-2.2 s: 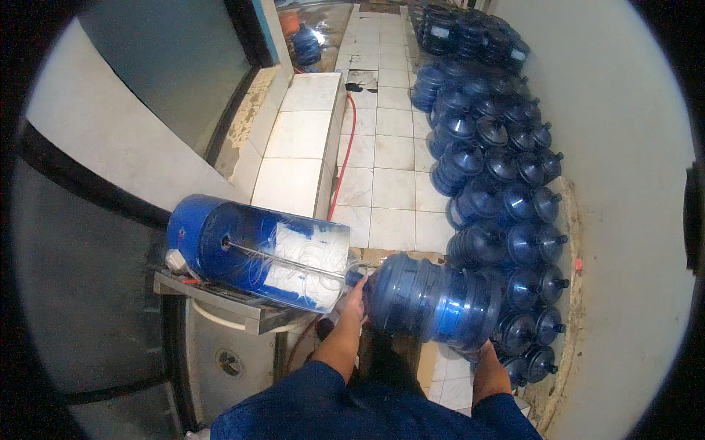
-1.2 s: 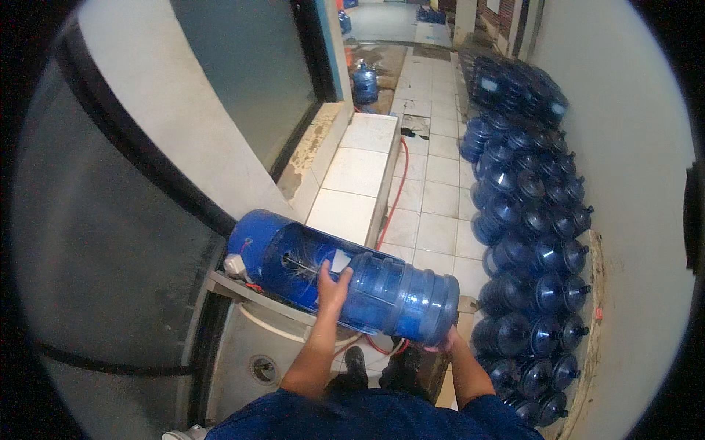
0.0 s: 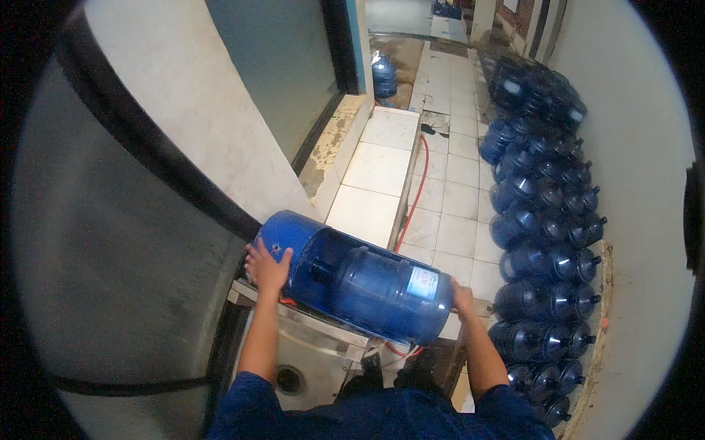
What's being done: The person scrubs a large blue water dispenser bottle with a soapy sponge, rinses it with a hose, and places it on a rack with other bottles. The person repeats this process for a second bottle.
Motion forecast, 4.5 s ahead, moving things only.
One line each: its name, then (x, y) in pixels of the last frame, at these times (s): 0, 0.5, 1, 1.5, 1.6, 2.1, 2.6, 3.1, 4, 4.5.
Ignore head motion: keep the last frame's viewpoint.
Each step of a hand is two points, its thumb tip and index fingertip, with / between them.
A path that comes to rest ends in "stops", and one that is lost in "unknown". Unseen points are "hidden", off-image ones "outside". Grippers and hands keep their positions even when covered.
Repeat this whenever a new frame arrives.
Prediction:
left hand: (289, 251)/(256, 239) (358, 286)/(345, 265) (361, 289)/(350, 265) (371, 264)/(362, 247) (371, 265)/(363, 248) (356, 289)/(347, 280) (353, 300)/(344, 278) (361, 297)/(353, 270) (359, 284)/(357, 263) (354, 303)/(346, 278)
right hand: (452, 279)/(448, 294) (441, 324)/(435, 334) (440, 314)/(431, 322) (437, 278)/(451, 278) (439, 279)/(453, 277) (433, 307)/(458, 292) (424, 321)/(455, 302) (432, 321)/(419, 328) (437, 284)/(452, 276) (429, 316)/(455, 297)

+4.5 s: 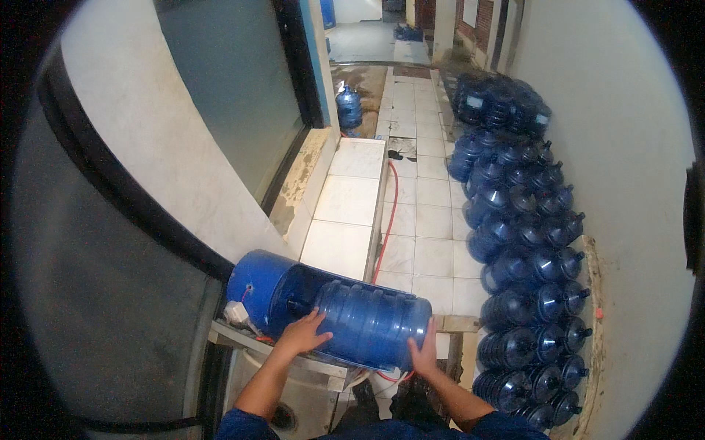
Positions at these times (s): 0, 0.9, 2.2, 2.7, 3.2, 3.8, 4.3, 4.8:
large blue water bottle: (368, 324) (364, 327) (370, 324) (365, 324) (370, 323) (364, 324) (370, 324) (406, 333)
left hand: (331, 336)/(322, 311) (347, 300)/(337, 283) (344, 313)/(330, 289) (343, 304)/(334, 284) (325, 310)/(315, 305) (234, 288)/(221, 308) (304, 271)/(284, 260) (387, 305)/(356, 303)
right hand: (409, 340)/(433, 319) (411, 301)/(415, 303) (420, 334)/(415, 341) (410, 309)/(421, 315) (405, 353)/(432, 334) (410, 323)/(427, 321) (438, 317)/(426, 326) (454, 346)/(440, 345)

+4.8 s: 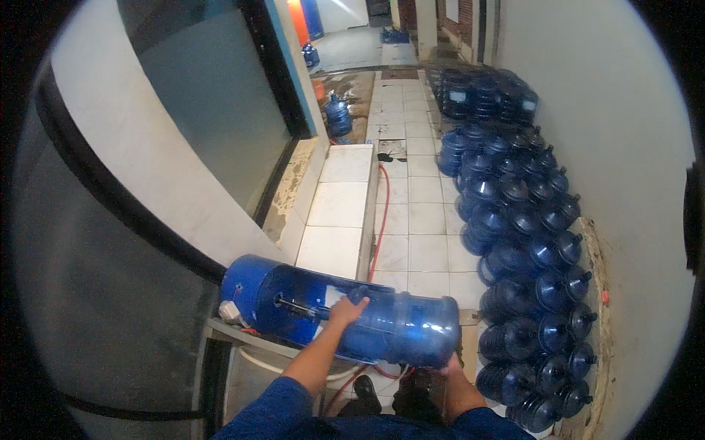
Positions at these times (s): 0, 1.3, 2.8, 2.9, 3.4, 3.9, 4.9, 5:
large blue water bottle: (397, 328) (468, 330) (244, 381) (243, 384) (247, 398) (238, 397) (207, 427) (214, 426)
left hand: (369, 299)/(342, 300) (391, 346)/(417, 329) (250, 426)/(261, 410) (253, 424)/(263, 408) outside/(233, 432) (181, 371)/(182, 376) outside/(183, 439) (214, 436)/(193, 434)
right hand: (445, 338)/(431, 339) (548, 359)/(555, 314) (216, 393)/(207, 365) (220, 390)/(208, 365) (220, 351)/(222, 345) (295, 284)/(302, 282) (270, 299)/(277, 294) (263, 301)/(269, 294)

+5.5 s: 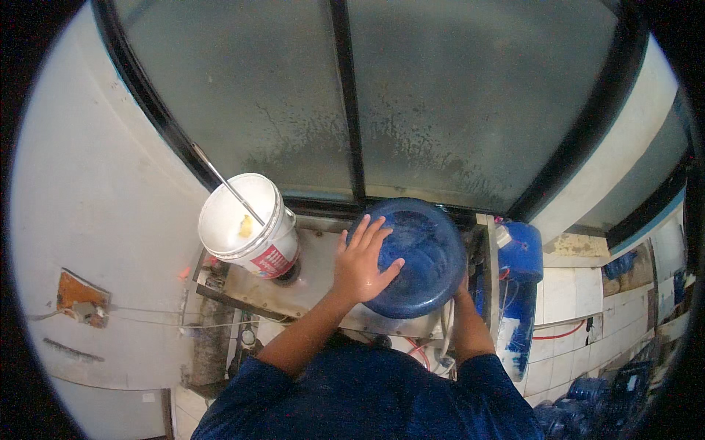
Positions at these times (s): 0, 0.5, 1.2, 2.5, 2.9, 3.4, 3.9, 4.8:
large blue water bottle: (408, 258) (380, 257) (370, 259) (372, 265) stops
beige rubber hose: (449, 319) (474, 307) (387, 379) (231, 402) (232, 394) (207, 387) (160, 380) (134, 401)
left hand: (379, 260)/(365, 230) (376, 261)/(361, 231) (371, 262)/(354, 231) (303, 246)/(289, 251) (288, 241)/(280, 252) (274, 245)/(279, 264) (299, 289)/(306, 291) (289, 313)/(296, 313)
right hand: (427, 258)/(431, 253) (471, 261)/(447, 270) (461, 306)/(455, 303) (361, 387)/(360, 370) (364, 375)/(361, 359) (356, 360)/(352, 346) (313, 285)/(305, 290) (280, 246)/(289, 243)

